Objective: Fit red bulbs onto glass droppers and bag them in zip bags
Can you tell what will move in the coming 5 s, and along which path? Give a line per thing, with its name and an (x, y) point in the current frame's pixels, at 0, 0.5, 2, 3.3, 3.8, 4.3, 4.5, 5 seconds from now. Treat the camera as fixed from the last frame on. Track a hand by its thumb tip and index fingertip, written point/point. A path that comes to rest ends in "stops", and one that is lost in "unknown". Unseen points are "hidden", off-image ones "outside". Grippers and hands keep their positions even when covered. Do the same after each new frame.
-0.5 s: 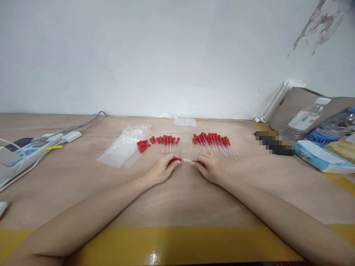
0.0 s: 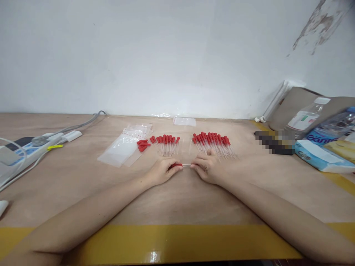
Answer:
red rubber bulb: hidden hidden (143, 142) (178, 161) (179, 166) (178, 167) (179, 165) (192, 138)
glass dropper tube: hidden hidden (187, 146) (189, 162) (188, 165) (187, 167) (186, 165) hidden
left hand: (182, 167)/(183, 168) (182, 169)/(182, 168) (145, 144)/(144, 142) (181, 162)/(182, 162) (182, 167)/(184, 169) (183, 169)/(183, 169) (182, 167)/(183, 167) (150, 139)/(148, 138)
right hand: (193, 164)/(193, 167) (188, 164)/(192, 172) (190, 146)/(191, 146) (194, 165)/(191, 164) (193, 164)/(189, 165) (189, 167)/(191, 170) (188, 166)/(189, 170) (195, 143)/(197, 148)

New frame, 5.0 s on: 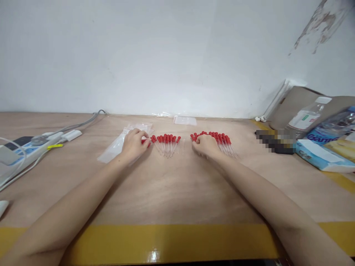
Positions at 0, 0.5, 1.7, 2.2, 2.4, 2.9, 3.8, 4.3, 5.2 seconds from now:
red rubber bulb: hidden (142, 141) (148, 143) (175, 154) (176, 155) (177, 157) (178, 163) (178, 161) hidden
glass dropper tube: hidden (186, 142) (196, 150) (190, 153) (188, 155) (187, 158) (185, 163) (184, 164) hidden
left hand: (150, 138)/(148, 138) (147, 144)/(144, 144) (145, 141)/(147, 140) (175, 157)/(178, 155) (176, 157)/(180, 156) (180, 159)/(182, 159) (182, 165)/(184, 165) (180, 164)/(182, 158) (144, 145)/(143, 146)
right hand: (196, 142)/(198, 147) (184, 141)/(187, 143) (198, 153)/(196, 149) (195, 156)/(192, 155) (192, 157)/(189, 156) (191, 160)/(188, 159) (187, 163)/(189, 167) (187, 165)/(189, 171) (189, 145)/(191, 144)

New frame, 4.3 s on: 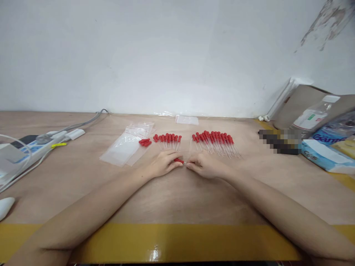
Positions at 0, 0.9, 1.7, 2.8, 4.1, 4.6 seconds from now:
red rubber bulb: hidden (146, 142) (177, 165) (180, 163) (201, 136) hidden
glass dropper tube: hidden (189, 147) (192, 154) (190, 162) hidden hidden
left hand: (182, 164)/(184, 158) (146, 144)/(144, 145) (179, 166)/(182, 166) (183, 164)/(184, 166) (175, 156)/(179, 152) (177, 156)/(179, 153)
right hand: (188, 164)/(190, 171) (190, 144)/(193, 144) (197, 156)/(193, 155) (194, 163)/(189, 163) (200, 137)/(204, 140) (179, 142)/(179, 141)

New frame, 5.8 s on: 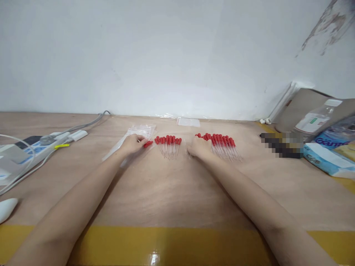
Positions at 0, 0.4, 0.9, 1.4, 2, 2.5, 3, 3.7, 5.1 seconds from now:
red rubber bulb: (140, 140) (144, 141) (166, 147) (180, 160) (181, 164) (181, 166) (185, 160) (188, 139) (188, 139)
glass dropper tube: (187, 149) (187, 148) (195, 138) (192, 160) (191, 165) (189, 167) (194, 163) (190, 149) (190, 149)
red rubber bulb: hidden hidden hidden (151, 146) (151, 146) (151, 146) (151, 146) (150, 144) (180, 156)
left hand: (148, 140)/(147, 143) (150, 143)/(147, 144) (171, 148)/(172, 146) (183, 162)/(185, 160) (184, 165)/(187, 167) (185, 168)/(185, 168) (183, 161)/(184, 153) (153, 145)/(149, 143) (182, 159)/(183, 157)
right hand: (191, 147)/(194, 145) (191, 149)/(189, 148) (196, 142)/(195, 144) (198, 163)/(193, 161) (195, 165)/(190, 164) (192, 166)/(192, 168) (196, 162)/(196, 168) (192, 140)/(196, 144) (195, 160)/(191, 159)

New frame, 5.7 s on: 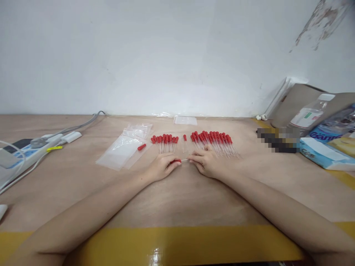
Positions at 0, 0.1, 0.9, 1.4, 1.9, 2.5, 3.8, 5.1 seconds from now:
red rubber bulb: (177, 161) (176, 161) (181, 153) (189, 137) (189, 137) (189, 137) hidden hidden
red rubber bulb: (142, 147) (142, 147) (142, 147) (143, 146) (148, 140) (172, 157) (175, 165) hidden
glass dropper tube: hidden hidden hidden hidden (180, 145) (188, 155) (184, 163) hidden
bunch of red-bulb droppers: (165, 143) (165, 143) (165, 143) (165, 143) (165, 143) (165, 143) (165, 143) (174, 139)
left hand: (180, 162)/(181, 163) (180, 163)/(181, 163) (173, 154)/(171, 144) (145, 147)/(143, 145) (152, 140)/(154, 140) (177, 159)/(176, 158) (180, 166)/(180, 167) (181, 150)/(181, 142)
right hand: (191, 160)/(187, 160) (191, 160)/(187, 160) (190, 157)/(192, 163) (190, 140)/(194, 142) (181, 141)/(183, 144) (192, 158)/(188, 155) (188, 162)/(186, 165) (186, 141)/(187, 142)

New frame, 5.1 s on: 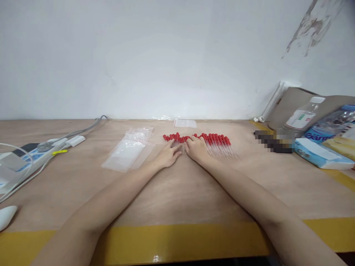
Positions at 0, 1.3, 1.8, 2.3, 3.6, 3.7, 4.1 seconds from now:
clear zip bag: (125, 153) (127, 149) (182, 166) (178, 166) (179, 168) stops
assembled red-bulb dropper: hidden hidden hidden hidden (179, 134) (178, 133) (188, 129)
left hand: (182, 152)/(182, 144) (135, 149)/(134, 148) (180, 177)/(184, 162) unknown
right hand: (186, 143)/(188, 144) (197, 156)/(198, 158) (197, 166)/(194, 165) (197, 170)/(192, 169) (175, 136)/(177, 134) (173, 136)/(175, 135) (186, 125)/(186, 125)

